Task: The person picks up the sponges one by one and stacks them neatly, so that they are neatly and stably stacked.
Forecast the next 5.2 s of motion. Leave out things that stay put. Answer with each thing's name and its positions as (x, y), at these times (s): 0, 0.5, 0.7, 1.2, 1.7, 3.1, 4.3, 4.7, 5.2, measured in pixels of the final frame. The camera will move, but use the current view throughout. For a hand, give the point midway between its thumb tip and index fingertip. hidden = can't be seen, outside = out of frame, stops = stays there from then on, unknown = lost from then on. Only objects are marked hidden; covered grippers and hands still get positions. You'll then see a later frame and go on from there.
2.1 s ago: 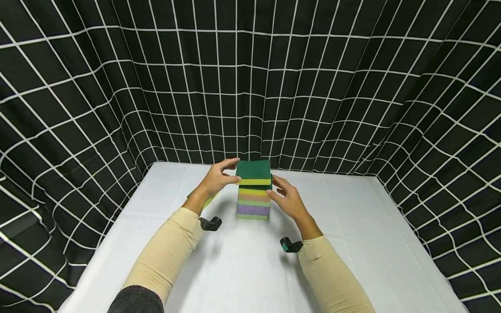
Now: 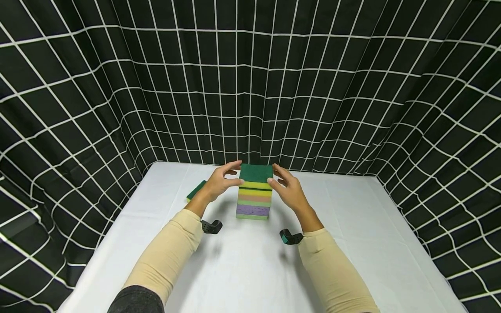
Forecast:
green and yellow sponge: (197, 191) (197, 191) (197, 191) (197, 191) (197, 191) (200, 194) (191, 182) (192, 171) (197, 162)
left hand: (246, 171) (218, 160) (203, 157) (184, 165) (184, 179) (199, 198) (188, 187) (187, 176) (190, 165)

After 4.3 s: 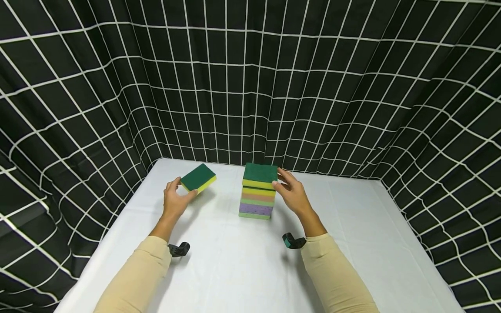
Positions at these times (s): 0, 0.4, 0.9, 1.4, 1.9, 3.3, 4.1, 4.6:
green and yellow sponge: (198, 179) (199, 168) (205, 158) (216, 150) (229, 147) (257, 159) (262, 166) (262, 167)
left hand: (193, 184) (192, 173) (196, 162) (206, 152) (218, 148) (247, 155) (253, 161) (254, 162)

